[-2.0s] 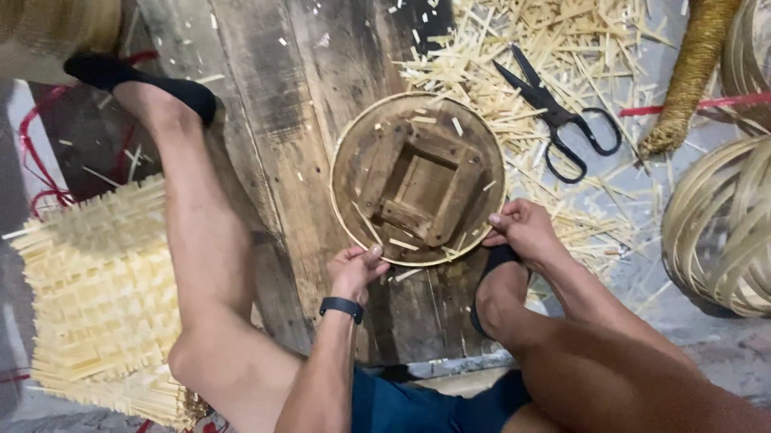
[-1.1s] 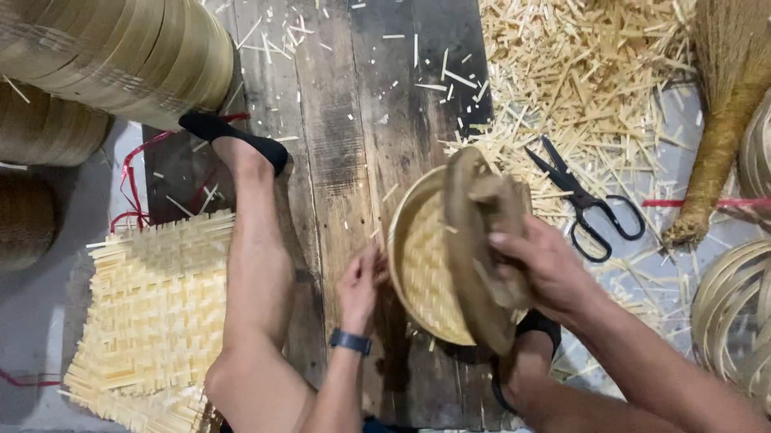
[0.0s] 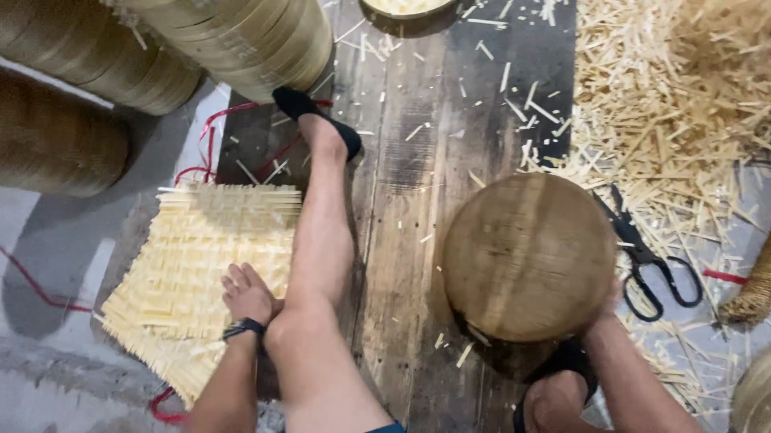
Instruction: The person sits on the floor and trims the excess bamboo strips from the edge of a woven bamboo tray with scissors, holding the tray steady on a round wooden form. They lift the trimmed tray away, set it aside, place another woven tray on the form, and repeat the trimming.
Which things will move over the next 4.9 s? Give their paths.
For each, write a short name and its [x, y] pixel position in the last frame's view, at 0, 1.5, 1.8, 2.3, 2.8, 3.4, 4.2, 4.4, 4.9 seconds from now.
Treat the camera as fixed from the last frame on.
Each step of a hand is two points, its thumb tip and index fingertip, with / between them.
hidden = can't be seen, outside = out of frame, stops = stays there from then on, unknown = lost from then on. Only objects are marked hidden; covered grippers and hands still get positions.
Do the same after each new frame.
round wooden form: [530, 257] hidden [473, 241] hidden hidden hidden hidden hidden hidden
woven bamboo mat: [219, 262] [510, 251] [548, 257] [513, 257] [487, 257] [501, 262] stops
thin bamboo hoop: hidden hidden hidden hidden hidden outside [572, 243] [561, 224] [521, 244]
left hand: [287, 292]/[241, 260] [425, 245]/[415, 241] [488, 302]/[486, 298] [431, 255]/[421, 245] [422, 255]/[405, 249] [435, 252]/[398, 212] [426, 208]/[436, 226] [414, 214]/[420, 232] [408, 192]/[414, 212]
right hand: [605, 259]/[581, 246] [536, 281]/[557, 256] [505, 304]/[512, 263] [508, 306]/[514, 267] outside outside [728, 225]/[686, 245] [744, 237]/[686, 235] [679, 242]/[631, 243]

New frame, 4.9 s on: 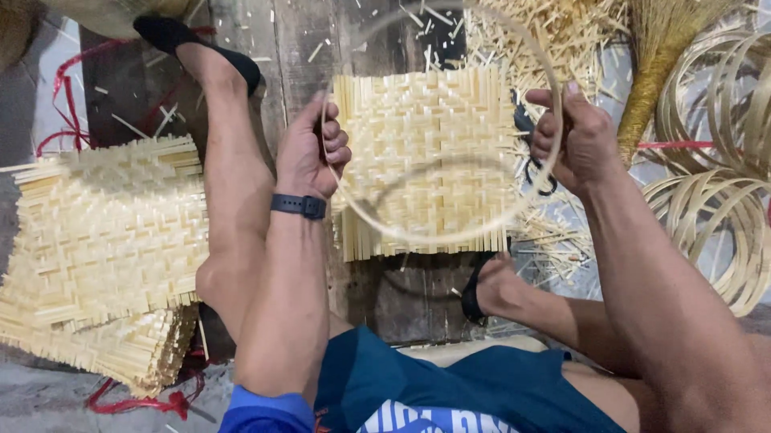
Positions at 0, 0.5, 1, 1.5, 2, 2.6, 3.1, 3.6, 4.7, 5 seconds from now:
woven bamboo mat: [422, 162] [422, 162] [422, 162] [422, 162] [422, 162] [433, 140] [433, 153] [433, 146] [413, 170] [431, 149]
thin bamboo hoop: [442, 123] [422, 155] [421, 159] [426, 165] [428, 164] [433, 152] [432, 156] [432, 150] [412, 171] [429, 152]
left hand: [317, 91]/[329, 112] [341, 169]/[334, 157] [340, 165]/[336, 157] [348, 171]/[338, 168] [351, 169]/[345, 168] [413, 72]/[414, 67] [414, 74]/[407, 93] [386, 72]/[379, 91] [323, 143]/[348, 156] [278, 112]/[306, 94]
right hand: [572, 85]/[534, 100] [499, 147]/[503, 123] [495, 155]/[502, 145] [501, 162]/[507, 154] [502, 165]/[511, 154] [407, 190]/[405, 165] [461, 53]/[465, 64] [485, 83]/[479, 115] [495, 142]/[469, 154] [557, 104]/[518, 110]

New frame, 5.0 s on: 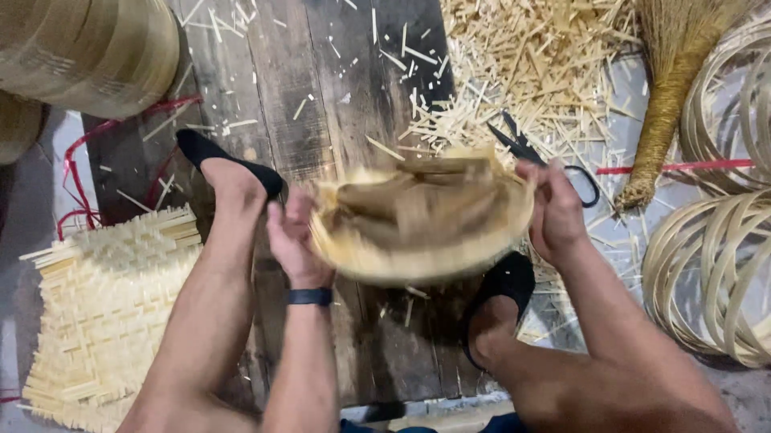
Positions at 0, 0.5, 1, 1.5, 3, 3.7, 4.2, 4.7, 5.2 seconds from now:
round wooden form: [419, 204] [416, 217] [414, 215] [404, 217] [405, 226] stops
woven bamboo mat: [419, 229] [416, 217] [416, 214] [407, 216] [406, 224] stops
thin bamboo hoop: [419, 229] [416, 218] [416, 214] [407, 216] [406, 224] stops
black scissors: [534, 160] [540, 167] [550, 209] [506, 191] [501, 178] [481, 170] [486, 175] [491, 182] [495, 180]
left hand: [263, 213]/[291, 185] [423, 205]/[373, 186] [462, 222]/[414, 170] [442, 239]/[432, 186] [449, 260]/[419, 206] [416, 270]/[421, 220] [451, 231]/[403, 179] [436, 269]/[431, 195] [432, 268]/[424, 204]
right hand: [561, 161]/[519, 166] [547, 199]/[567, 179] [543, 230]/[559, 224] [522, 198]/[538, 194] [519, 188]/[541, 181] [505, 189]/[521, 178] [512, 195]/[530, 185] stops

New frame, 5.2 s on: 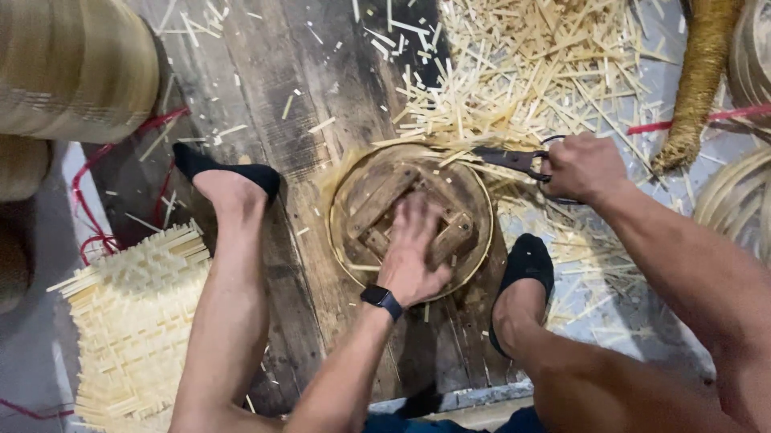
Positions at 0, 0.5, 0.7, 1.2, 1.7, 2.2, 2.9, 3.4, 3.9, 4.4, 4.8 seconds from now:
woven bamboo mat: [411, 223] [413, 218] [412, 222] [415, 222] [418, 221] [419, 226] [417, 223] [419, 225] [422, 238] [421, 231] [415, 233]
thin bamboo hoop: [411, 223] [413, 218] [412, 222] [415, 222] [418, 221] [419, 226] [417, 223] [419, 225] [422, 238] [421, 231] [415, 233]
black scissors: [516, 160] [520, 156] [512, 157] [502, 158] [504, 155] [497, 153] [528, 184] [546, 140] [555, 160] stops
left hand: [446, 268]/[433, 200] [469, 237]/[422, 198] [470, 241]/[423, 202] [457, 272]/[438, 218] [430, 267]/[445, 230] [418, 286]/[444, 248] [468, 233]/[440, 215] [473, 238]/[444, 219] [431, 154]/[414, 156] [397, 147]/[387, 154] [345, 194]/[341, 196]
right hand: [542, 170]/[559, 164] [551, 165]/[570, 168] [529, 183]/[562, 158] [518, 181]/[556, 168] [519, 181]/[556, 162] [519, 177]/[553, 158] [536, 206]/[575, 191] [559, 156]/[586, 159] [489, 213]/[494, 211] [491, 213]/[501, 216] [541, 192]/[542, 190]

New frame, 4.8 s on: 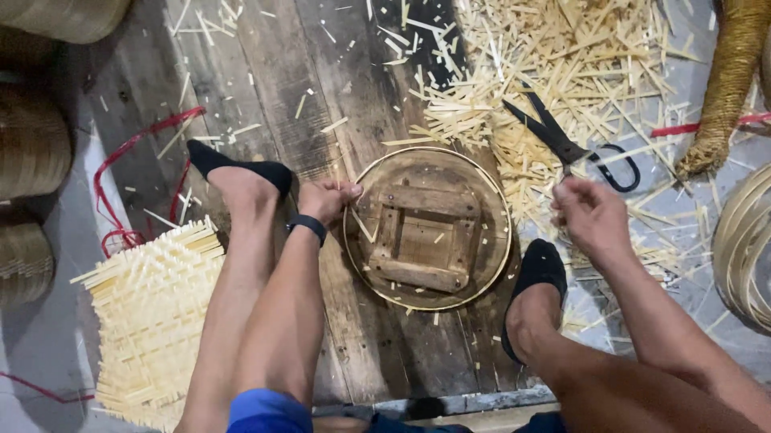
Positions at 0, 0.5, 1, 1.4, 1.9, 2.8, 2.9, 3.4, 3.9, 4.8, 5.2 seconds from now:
round wooden form: [428, 229] [428, 229] [428, 229] [418, 215] [549, 207] [464, 220] [464, 212] [432, 267] hidden hidden hidden
woven bamboo mat: [428, 229] [443, 221] [425, 196] [422, 211] [401, 209] hidden hidden hidden hidden hidden hidden
thin bamboo hoop: [428, 229] [443, 221] [425, 196] [422, 211] [401, 209] hidden hidden hidden hidden hidden hidden
woven bamboo mat: [157, 310] [157, 310] [157, 310] [157, 310] [157, 310] [173, 323] [177, 317] [277, 168] [434, 211] [419, 203] [431, 201]
left hand: [359, 188]/[354, 189] [373, 254]/[374, 254] [413, 273]/[408, 272] [399, 275]/[384, 265] [390, 262]/[393, 255] [211, 302]/[193, 293] [215, 317]/[205, 310] [322, 303]/[326, 273] [364, 224]/[346, 221] [361, 234]/[354, 233] [364, 223]/[347, 222]
right hand: [558, 191]/[559, 188] [528, 221]/[531, 217] [508, 219]/[513, 219] [410, 252]/[423, 214] [613, 242]/[592, 215] [577, 177]/[541, 179] [566, 188]/[542, 191] [564, 170]/[522, 162] [516, 219]/[532, 208] [440, 254]/[432, 212] [676, 187]/[736, 152]

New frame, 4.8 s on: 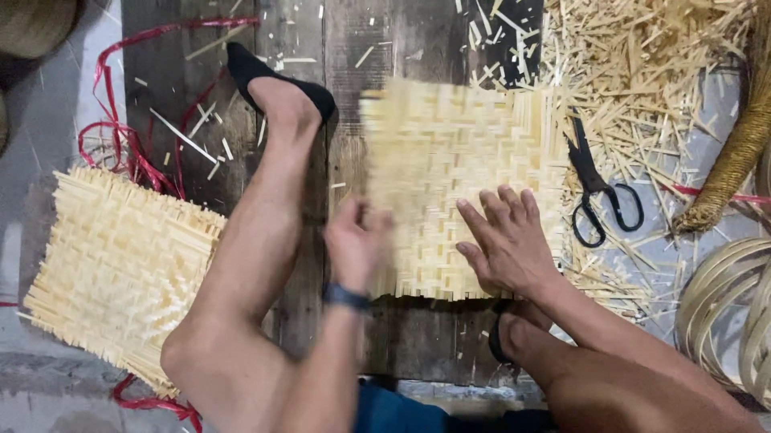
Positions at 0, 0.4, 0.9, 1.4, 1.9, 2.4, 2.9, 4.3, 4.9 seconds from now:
woven bamboo mat: [464, 190] [453, 198] [449, 196] [455, 218] [455, 218] [455, 218] [455, 218] [464, 176] [475, 177]
thin bamboo hoop: hidden hidden outside [690, 226] [530, 182] [463, 172] [452, 187] [466, 185] [470, 193]
left hand: [385, 211]/[377, 208] [375, 205]/[355, 201] [371, 199]/[354, 198] [425, 176]/[402, 142] [376, 170]/[392, 185] [342, 181]/[354, 169] [368, 194]/[360, 180] [460, 116]/[454, 92] [466, 101]/[449, 128]
right hand: [461, 246]/[464, 204] [672, 230]/[729, 210] outside outside [716, 110]/[650, 155] [595, 162]/[590, 156] [541, 189]/[549, 180] [423, 272]/[425, 229] [489, 102]/[489, 112]

